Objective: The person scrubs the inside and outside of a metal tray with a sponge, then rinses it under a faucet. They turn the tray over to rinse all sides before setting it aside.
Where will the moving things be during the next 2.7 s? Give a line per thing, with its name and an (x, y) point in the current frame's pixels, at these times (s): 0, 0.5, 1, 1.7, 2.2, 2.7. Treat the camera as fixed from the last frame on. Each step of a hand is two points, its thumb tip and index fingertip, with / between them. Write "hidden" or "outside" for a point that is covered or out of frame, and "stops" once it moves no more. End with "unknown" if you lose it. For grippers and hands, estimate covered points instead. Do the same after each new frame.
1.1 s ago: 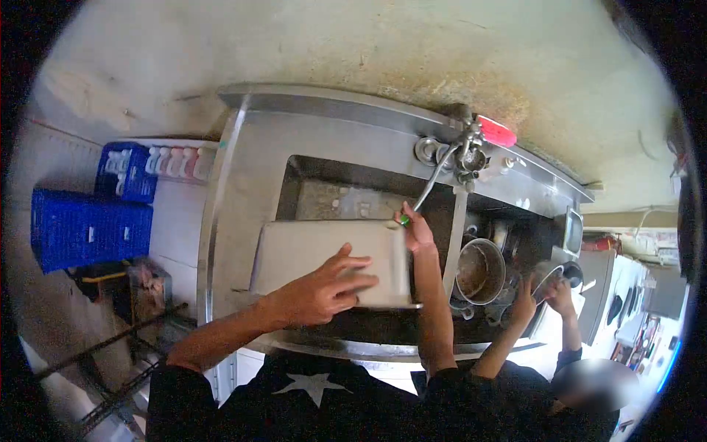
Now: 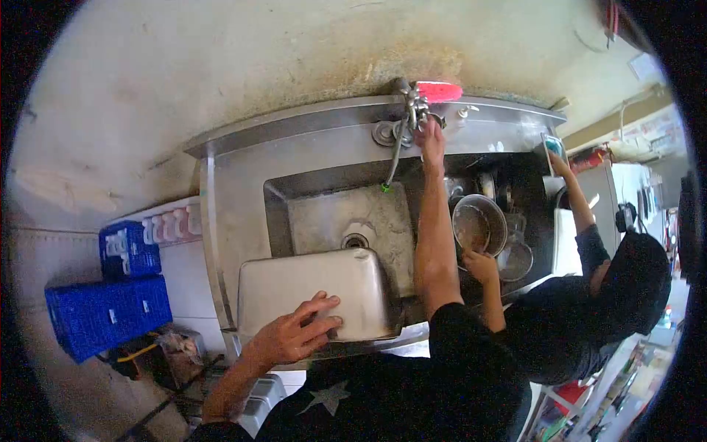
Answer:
rectangular metal tray: (317, 295) (326, 307) (318, 339) (312, 374) (333, 353) (304, 370)
left hand: (325, 340)/(337, 323) (335, 346)/(347, 334) (329, 374)/(339, 364) outside/(325, 441) (213, 364)/(214, 350) (225, 368)/(251, 367)
right hand: (427, 126)/(422, 125) (423, 82)/(419, 90) (433, 84)/(428, 80) (393, 350)/(392, 351) (403, 359)/(389, 363) (392, 375)/(380, 373)

